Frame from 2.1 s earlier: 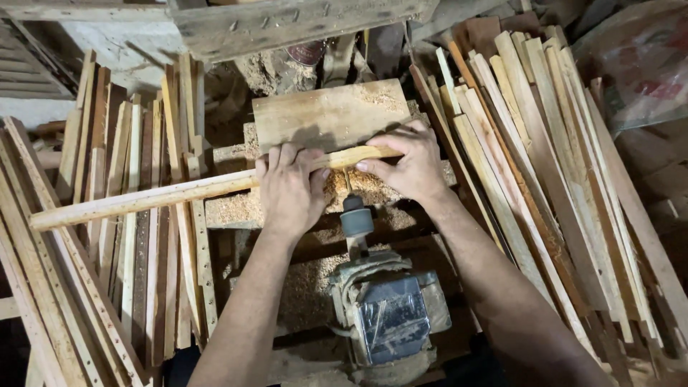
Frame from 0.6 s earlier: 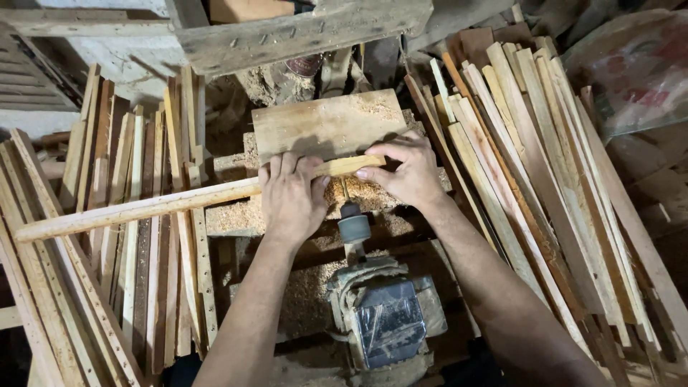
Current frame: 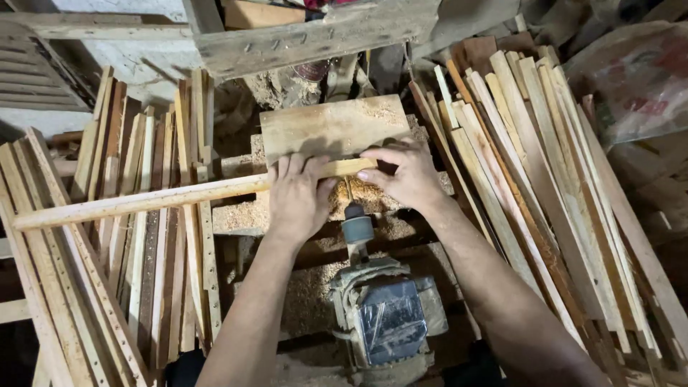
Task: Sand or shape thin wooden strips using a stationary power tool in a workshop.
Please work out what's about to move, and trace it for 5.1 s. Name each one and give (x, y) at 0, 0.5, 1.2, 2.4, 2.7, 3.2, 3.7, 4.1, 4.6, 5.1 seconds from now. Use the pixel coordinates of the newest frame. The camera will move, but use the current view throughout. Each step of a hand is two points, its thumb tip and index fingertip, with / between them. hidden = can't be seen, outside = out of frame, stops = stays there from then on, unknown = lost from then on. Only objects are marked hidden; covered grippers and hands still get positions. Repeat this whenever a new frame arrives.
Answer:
yellowish wooden strip with drilled holes: (197, 193) (195, 195) (182, 197) (181, 199) (180, 200) (196, 202) (204, 280) (96, 289) (105, 259) (93, 255)
left hand: (333, 184)/(326, 166) (331, 183)/(323, 169) (320, 179)/(317, 166) (325, 184)/(323, 173) (326, 188)/(324, 175) (229, 208)/(210, 198) (205, 249)/(194, 251) (52, 378)/(80, 357) (117, 334)/(86, 330) (94, 290)/(92, 271)
right hand: (360, 176)/(361, 160) (357, 174)/(359, 158) (357, 175)/(358, 157) (357, 177)/(358, 163) (358, 181)/(359, 164) (362, 169)/(362, 147) (161, 354)/(188, 331) (66, 308)/(91, 273) (50, 294)/(68, 270) (82, 262)/(82, 253)

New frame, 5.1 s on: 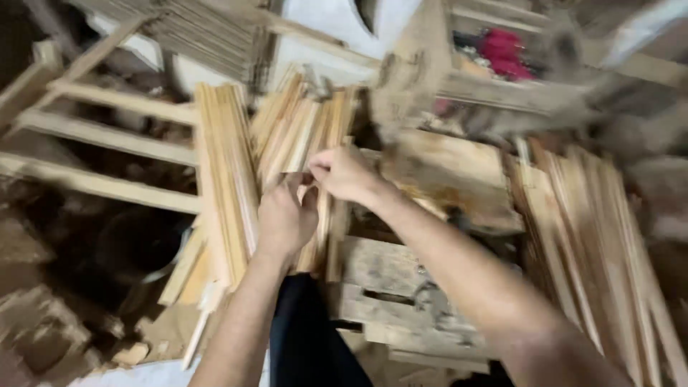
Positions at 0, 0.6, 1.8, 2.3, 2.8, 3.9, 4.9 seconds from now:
wider pale wooden strip: hidden (578, 259) (634, 238) (622, 204) (550, 195) (524, 194) (573, 263)
left hand: (312, 190)/(309, 179) (577, 255)/(567, 231) (673, 288)/(624, 282) (535, 227)/(522, 208) (446, 199)/(455, 178) (422, 189)/(425, 173) (558, 267)/(555, 243)
right hand: (311, 170)/(305, 166) (568, 236)/(568, 228) (620, 245)/(613, 250) (598, 199)/(602, 212) (546, 191)/(541, 183) (532, 189)/(529, 198) (550, 249)/(555, 242)

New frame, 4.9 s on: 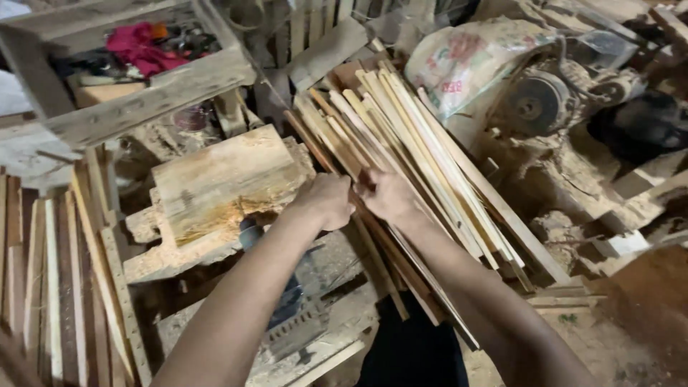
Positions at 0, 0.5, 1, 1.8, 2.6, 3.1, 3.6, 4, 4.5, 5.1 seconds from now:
thin pale wooden strip: hidden (388, 183) (386, 183) (362, 165) (307, 161) (308, 156) (310, 155) (310, 156) (305, 158) (303, 159)
left hand: (354, 214)/(348, 189) (395, 219)/(388, 186) (393, 217)/(384, 189) (312, 184)/(311, 178) (222, 205)/(216, 201) (223, 205)/(219, 197) (228, 204)/(225, 197) (226, 204)/(224, 198) (223, 203)/(221, 196) (222, 208)/(218, 201)
right hand: (358, 190)/(363, 180) (404, 180)/(400, 174) (406, 184)/(402, 178) (372, 173)/(372, 162) (256, 190)/(250, 180) (251, 189)/(252, 180) (253, 189)/(255, 179) (257, 190)/(259, 182) (247, 187)/(248, 180) (246, 190)/(250, 181)

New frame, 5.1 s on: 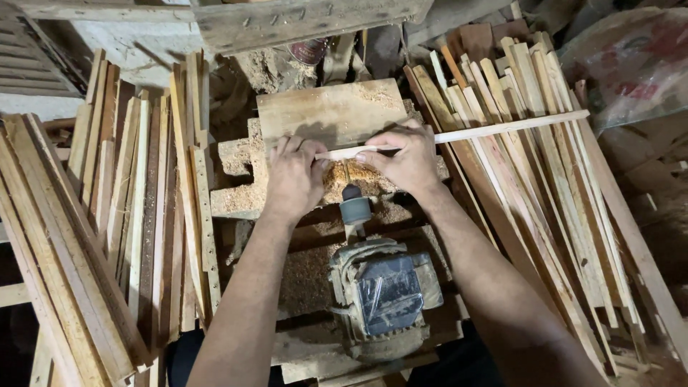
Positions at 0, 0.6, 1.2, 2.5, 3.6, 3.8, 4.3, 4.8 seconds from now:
thin pale wooden strip: (439, 138) (437, 139) (429, 140) (417, 142) (411, 142) (409, 143) (403, 141) (399, 145)

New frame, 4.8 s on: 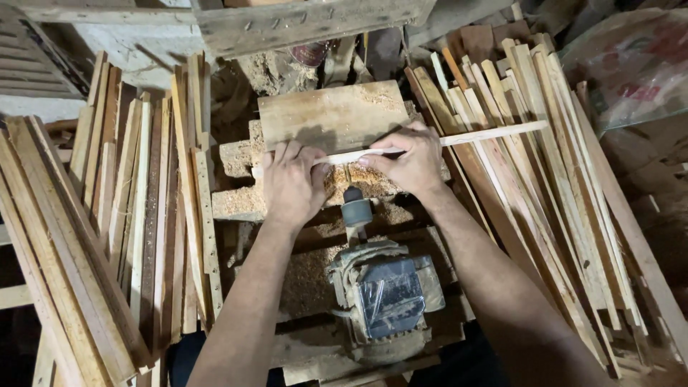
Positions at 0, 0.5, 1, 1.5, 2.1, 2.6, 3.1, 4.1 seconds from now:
thin pale wooden strip: (400, 147) (388, 145) (383, 149) (375, 149) (370, 152) (360, 149) (355, 154) (339, 156)
left hand: (324, 169)/(320, 162) (310, 163)/(310, 156) (322, 168)/(317, 160) (313, 168)/(310, 162) (323, 168)/(320, 160) (311, 165)/(307, 156) (324, 167)/(317, 159) (325, 169)/(319, 160)

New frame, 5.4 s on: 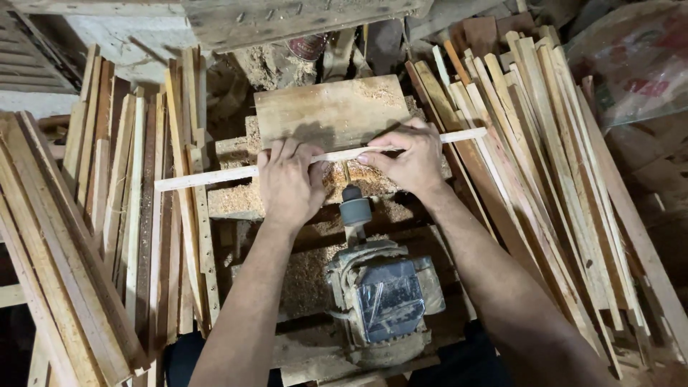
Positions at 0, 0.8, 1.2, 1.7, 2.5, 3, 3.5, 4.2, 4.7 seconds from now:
thin pale wooden strip: (321, 159) (308, 159) (307, 162) (289, 162) (284, 165) (274, 165) (270, 168) (257, 170) (249, 171)

